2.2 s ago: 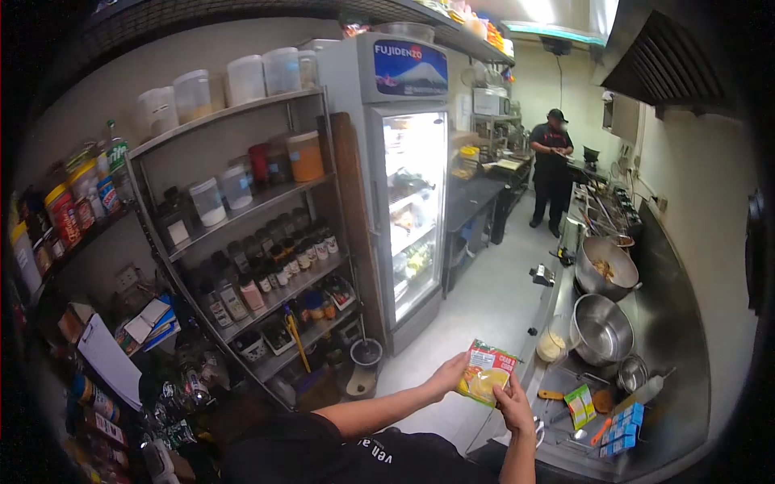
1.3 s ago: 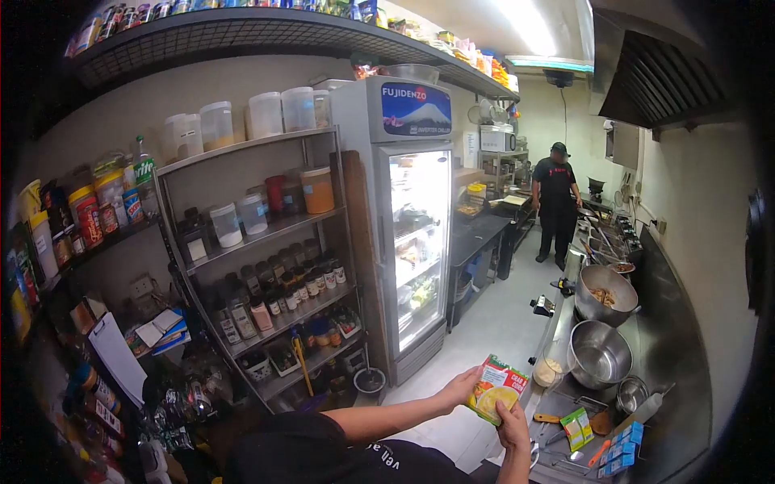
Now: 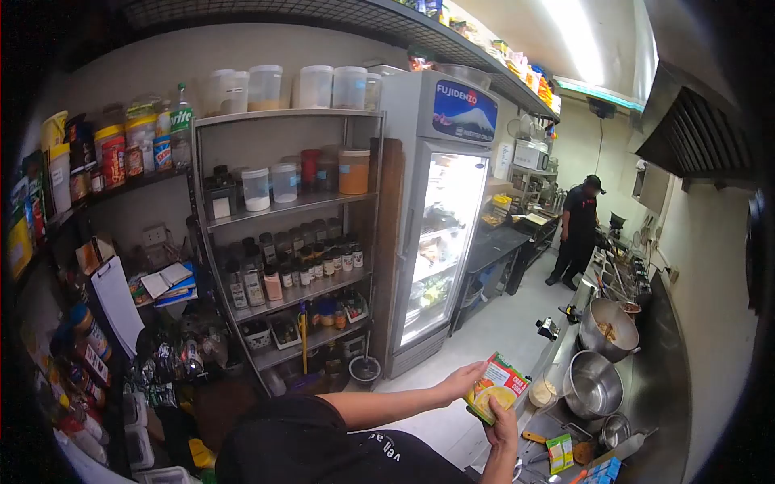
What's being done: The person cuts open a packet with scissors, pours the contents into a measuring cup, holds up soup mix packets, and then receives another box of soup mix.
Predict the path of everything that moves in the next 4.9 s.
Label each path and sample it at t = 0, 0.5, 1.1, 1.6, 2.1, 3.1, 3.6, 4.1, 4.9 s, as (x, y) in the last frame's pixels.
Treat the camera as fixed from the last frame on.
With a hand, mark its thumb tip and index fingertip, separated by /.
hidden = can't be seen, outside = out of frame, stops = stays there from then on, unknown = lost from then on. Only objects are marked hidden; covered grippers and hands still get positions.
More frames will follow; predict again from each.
crab and corn soup mix packet: (496, 387) (489, 385) (472, 377) (473, 355) (485, 347) (523, 314) (525, 275) (529, 252) (530, 227)
clear plastic measuring cup: (546, 388) (546, 388) (546, 388) (546, 388) (546, 388) (545, 379) (551, 317) (560, 270) (562, 235)
left hand: (485, 364)/(490, 367) (476, 362)/(485, 366) (458, 359)/(466, 368) (463, 349)/(468, 351) (474, 341)/(484, 342) (513, 310)/(520, 311) (515, 273)/(523, 273) (521, 251)/(526, 251) (525, 227)/(528, 226)
right hand: (492, 398)/(490, 387) (484, 396)/(488, 384) (472, 382)/(470, 379) (487, 361)/(477, 361) (508, 366)/(497, 367) (551, 383)/(548, 385) (557, 317)/(553, 319) (570, 265)/(569, 269) (572, 228)/(572, 234)

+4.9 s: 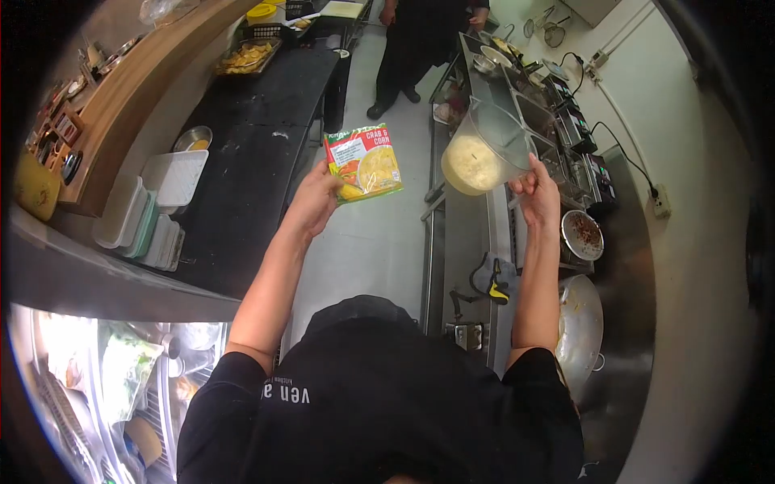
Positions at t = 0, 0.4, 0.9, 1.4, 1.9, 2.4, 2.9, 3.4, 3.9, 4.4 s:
crab and corn soup mix packet: (363, 162) (365, 139) (401, 129) (433, 136) (427, 141) (419, 143) (423, 158) (429, 167) (418, 167) (412, 174)
clear plastic measuring cup: (484, 151) (478, 131) (546, 100) (603, 108) (597, 117) (557, 129) (545, 155) (528, 166) (499, 192) (489, 204)
left hand: (344, 182)/(350, 156) (343, 155)/(351, 134) (375, 142)/(387, 118) (405, 148)/(417, 124) (404, 150)/(411, 128) (398, 151)/(402, 130) (402, 166)/(410, 143) (409, 177)/(413, 152) (395, 178)/(400, 156) (395, 182)/(399, 165)
right hand: (534, 155)/(536, 182) (526, 132)/(528, 149) (613, 107)/(611, 131) (672, 128)/(667, 155) (668, 133)/(662, 164) (634, 136)/(627, 168) (617, 158)/(611, 197) (592, 172)/(582, 198) (556, 199)/(541, 215) (544, 208)/(532, 223)

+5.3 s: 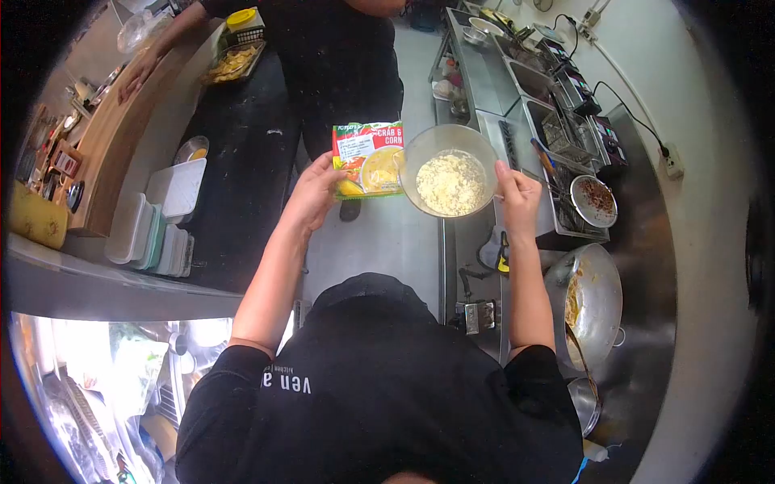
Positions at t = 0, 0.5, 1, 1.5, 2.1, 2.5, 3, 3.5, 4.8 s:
crab and corn soup mix packet: (368, 160) (361, 155) (343, 155) (241, 207) (251, 224) (312, 216) (305, 225) (307, 239) hidden
clear plastic measuring cup: (451, 172) (441, 168) (421, 156) (288, 150) (254, 148) stops
left hand: (349, 172)/(352, 153) (339, 169)/(343, 149) (330, 169)/(327, 152) (237, 223)/(231, 215) (247, 236)/(246, 235) (310, 221)/(309, 223) (310, 227)/(307, 232) (315, 241)/(311, 245) (396, 378)/(400, 381)
right hand: (501, 165)/(494, 187) (488, 159)/(484, 182) (464, 139)/(468, 164) (300, 138)/(299, 144) (260, 138)/(269, 148) (289, 144)/(292, 148) (309, 221)/(309, 226) (310, 233)/(310, 237) (300, 379)/(298, 376)

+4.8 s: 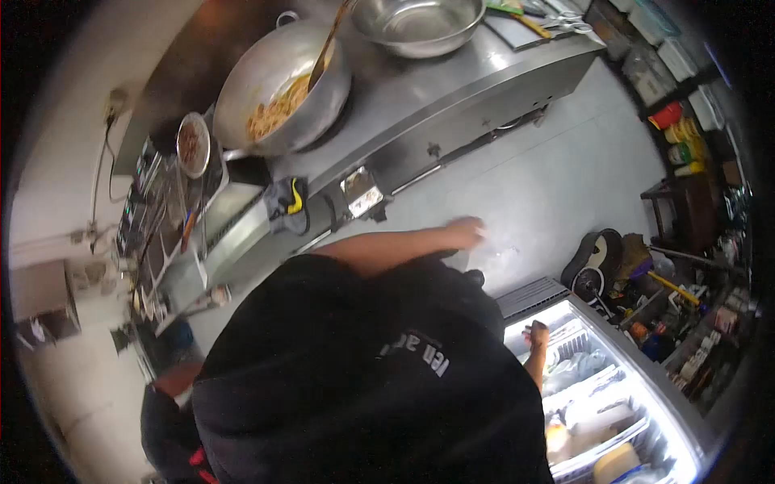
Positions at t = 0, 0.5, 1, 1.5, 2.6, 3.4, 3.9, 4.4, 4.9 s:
left hand: (478, 240)/(480, 229) (396, 232)/(380, 213) (380, 218)/(388, 215) (372, 229)/(379, 220) (427, 221)/(414, 228) (616, 225)/(610, 231) (676, 208)/(674, 211) (716, 211)/(715, 217) (736, 215)/(736, 225)
right hand: (534, 320)/(532, 320) (582, 243)/(579, 242) (590, 173)/(587, 176) outside (533, 191)/(522, 199) (528, 161)/(520, 162) (575, 164)/(565, 162) (723, 215)/(716, 227) (664, 137)/(651, 144)

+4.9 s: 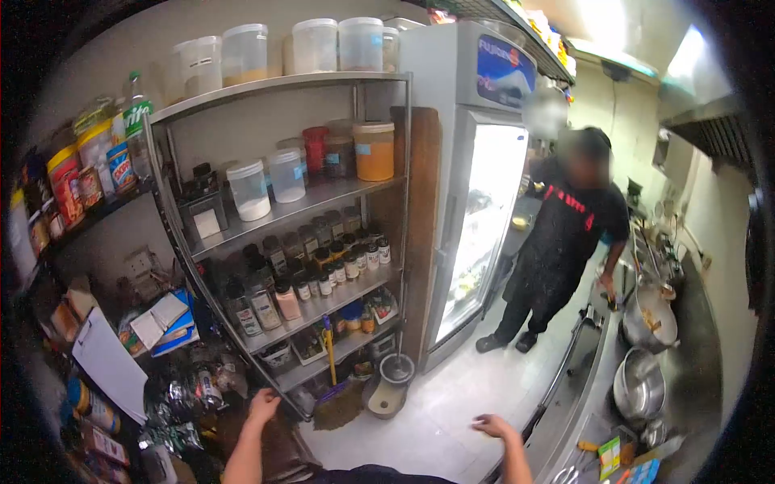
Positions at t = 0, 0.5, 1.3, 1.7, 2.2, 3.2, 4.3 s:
brown step stool: (276, 450) (276, 450) (323, 451) (478, 417) stops
left hand: (279, 400)/(269, 391) (312, 421)/(306, 413) (328, 476)/(320, 469) outside/(317, 483) (353, 477)/(345, 468) (339, 480)/(333, 476) (324, 468)/(318, 462)
right hand: (471, 426)/(476, 420) (538, 456)/(540, 457) (533, 471)/(538, 465) (533, 471)/(542, 464) (533, 470)/(541, 464) (536, 473)/(542, 469) (525, 480)/(535, 472)

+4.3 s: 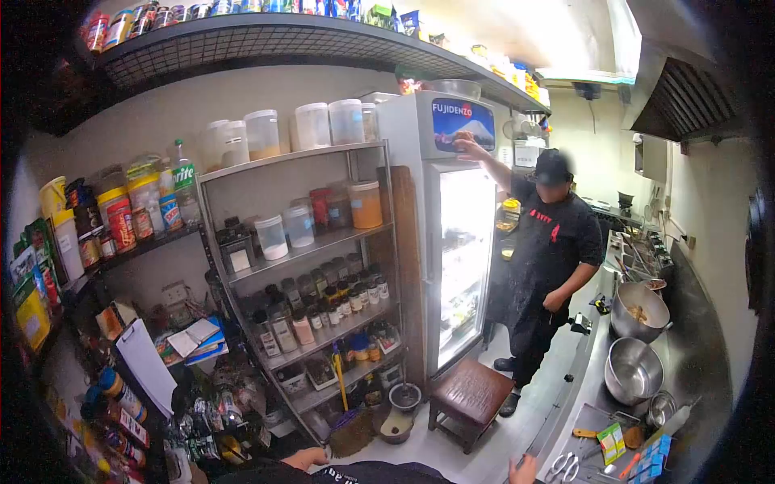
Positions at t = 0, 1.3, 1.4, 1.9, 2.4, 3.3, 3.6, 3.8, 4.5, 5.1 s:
right hand: (514, 462)/(525, 455) outside outside outside outside outside outside outside outside outside

